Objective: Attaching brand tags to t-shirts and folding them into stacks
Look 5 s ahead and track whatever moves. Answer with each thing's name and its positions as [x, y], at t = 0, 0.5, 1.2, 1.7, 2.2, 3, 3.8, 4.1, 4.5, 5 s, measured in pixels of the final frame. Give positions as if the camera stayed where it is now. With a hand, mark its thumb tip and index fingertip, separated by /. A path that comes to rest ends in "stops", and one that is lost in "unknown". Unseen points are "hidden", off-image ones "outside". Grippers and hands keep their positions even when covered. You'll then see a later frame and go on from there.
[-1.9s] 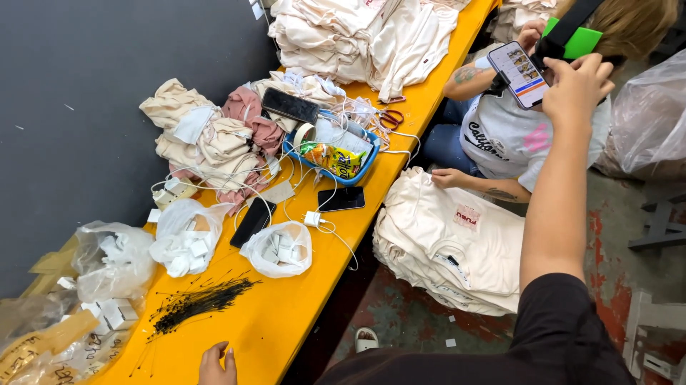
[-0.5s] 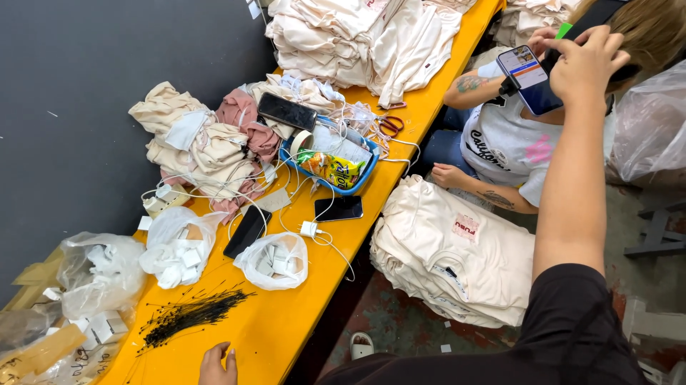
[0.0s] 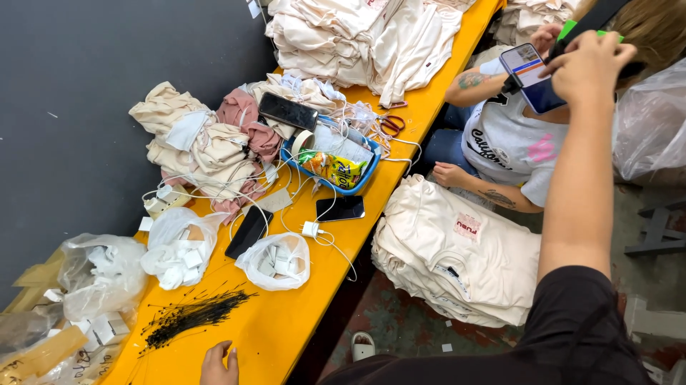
left hand: [234, 346]/[231, 339] [234, 346]/[231, 338] [235, 347]/[231, 340] [297, 263]/[296, 254] [327, 226]/[328, 217] [511, 77]/[502, 64] [463, 88]/[456, 73] [448, 138]/[442, 121] [464, 182]/[459, 170] [452, 213]/[448, 202]
right hand: [556, 65]/[539, 66] [549, 58]/[529, 37] [558, 56]/[536, 34] [500, 157]/[512, 153] [545, 87]/[524, 86] [560, 114]/[562, 106] [540, 71]/[530, 59] [530, 60]/[506, 54] [539, 61]/[515, 60] [549, 68]/[519, 66]

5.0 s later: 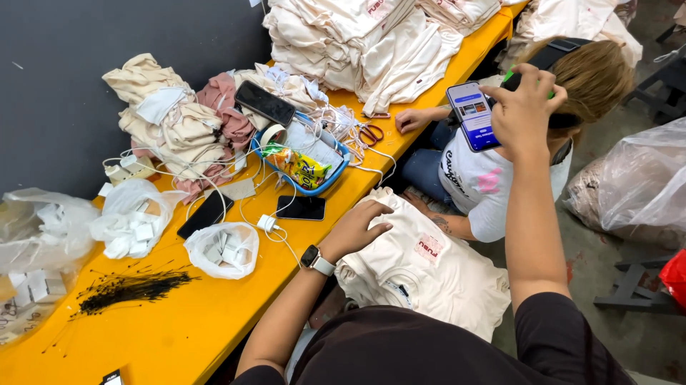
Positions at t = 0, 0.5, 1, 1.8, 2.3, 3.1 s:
left hand: [391, 226]/[391, 215] [378, 233]/[380, 222] [376, 236]/[377, 226] [377, 238]/[379, 228] [376, 247]/[377, 236] [307, 326]/[301, 312]
right hand: [506, 99]/[479, 92] [497, 98]/[473, 88] [503, 98]/[474, 87] [506, 93]/[483, 72] [546, 121]/[530, 89] [273, 280]/[268, 273]

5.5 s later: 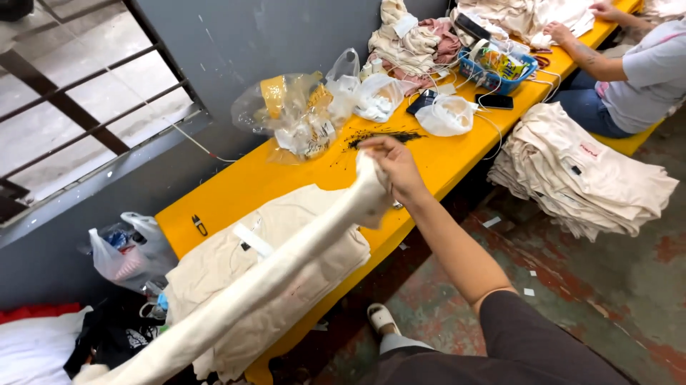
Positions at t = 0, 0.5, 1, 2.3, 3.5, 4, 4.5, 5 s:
cream FUBU t-shirt: [252, 283] [339, 314] outside outside outside stops
long black-and-white brand tag: [386, 194] [386, 194] [386, 194] [386, 194] [386, 194] [386, 194] [394, 198] [402, 195]
right hand: [368, 150]/[368, 142] [383, 201]/[375, 167] [325, 207]/[298, 201] outside [383, 220]/[372, 209] [385, 217]/[372, 205] [390, 190]/[384, 178] [400, 182]/[397, 179]

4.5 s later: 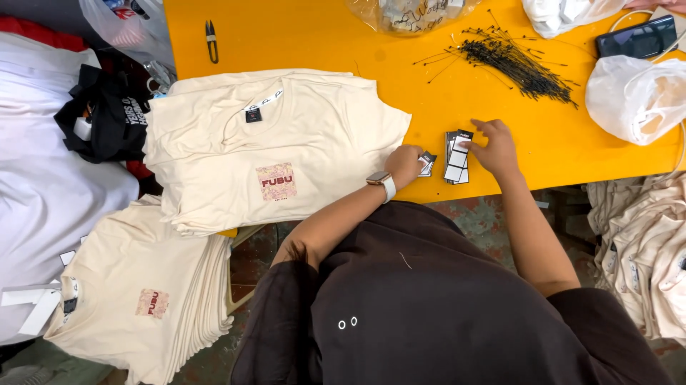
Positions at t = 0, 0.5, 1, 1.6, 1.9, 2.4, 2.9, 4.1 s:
long black-and-white brand tag: [459, 156] [470, 157] [437, 149] [392, 136] [423, 138] [391, 157] [299, 159] hidden
small barcode tag: [426, 164] [420, 155] [429, 141] [396, 125] [430, 127] [394, 146] [288, 148] hidden
thin black tag string: hidden hidden hidden [448, 80] [441, 106] [423, 107] [315, 137] [252, 147]
left hand: [423, 165]/[422, 160] [418, 171]/[410, 159] [427, 140]/[422, 136] [398, 126]/[395, 117] [431, 126]/[429, 119] [398, 144]/[393, 140] [302, 140]/[298, 123] [238, 152]/[241, 143]
right hand: [463, 144]/[470, 123] [483, 141]/[484, 132] [454, 125]/[454, 116] [449, 68]/[454, 70] [442, 102]/[444, 101] [465, 53]/[466, 50] [319, 137]/[320, 141] [259, 146]/[256, 150]

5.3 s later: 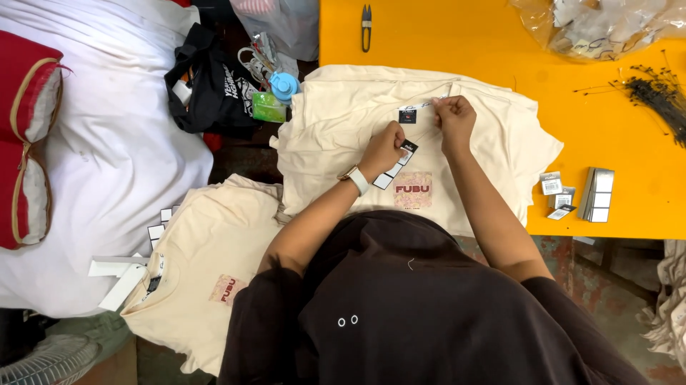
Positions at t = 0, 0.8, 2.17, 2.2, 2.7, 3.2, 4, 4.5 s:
long black-and-white brand tag: [394, 165] [402, 167] [413, 153] [412, 150] [413, 150] [412, 154] [406, 150] [396, 151]
small barcode tag: [405, 153] hidden [420, 151] [419, 149] [421, 150] [420, 155] [414, 149] [413, 134]
thin black tag string: [420, 111] [417, 120] [419, 130] [419, 130] [419, 130] [419, 130] [400, 121] [400, 114]
left hand: [407, 155]/[403, 141] [407, 114]/[407, 118] [417, 170]/[422, 173] [419, 169]/[423, 173] [421, 168]/[424, 170] [417, 175]/[422, 175] [418, 172]/[422, 169] [393, 118]/[395, 114]
right hand: [435, 99]/[441, 102] [426, 119]/[426, 105] [488, 174]/[510, 166] [526, 214]/[553, 193] unknown

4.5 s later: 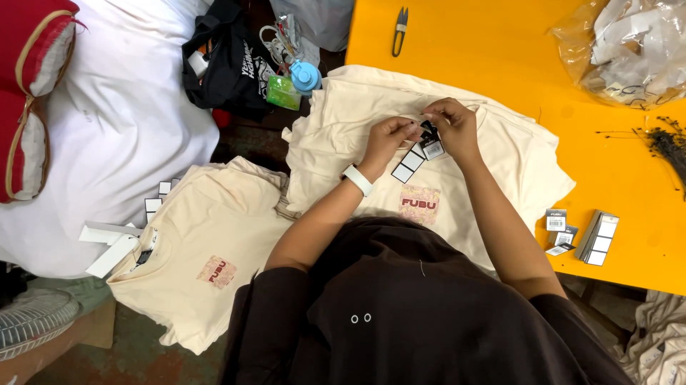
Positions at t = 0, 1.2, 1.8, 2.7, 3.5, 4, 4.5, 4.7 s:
cream FUBU t-shirt: [423, 168] [423, 168] [423, 179] [430, 201] [285, 212] [242, 365] outside [193, 368]
long black-and-white brand tag: [412, 160] [412, 167] [413, 168] [413, 161] hidden hidden [278, 356] [271, 359]
small barcode tag: [432, 147] hidden [434, 161] [432, 159] hidden hidden hidden hidden
thin black tag string: [422, 124] [417, 144] [425, 145] hidden hidden hidden hidden hidden
left hand: [415, 126]/[417, 123] [410, 141]/[415, 142] [286, 205]/[285, 197] [265, 182]/[266, 181] unknown
right hand: [424, 114]/[425, 109] [410, 139]/[414, 137] [529, 241]/[529, 246] [613, 177]/[623, 185] [500, 98]/[496, 77] [404, 181]/[405, 153] [348, 192]/[337, 185] [380, 256]/[374, 255]

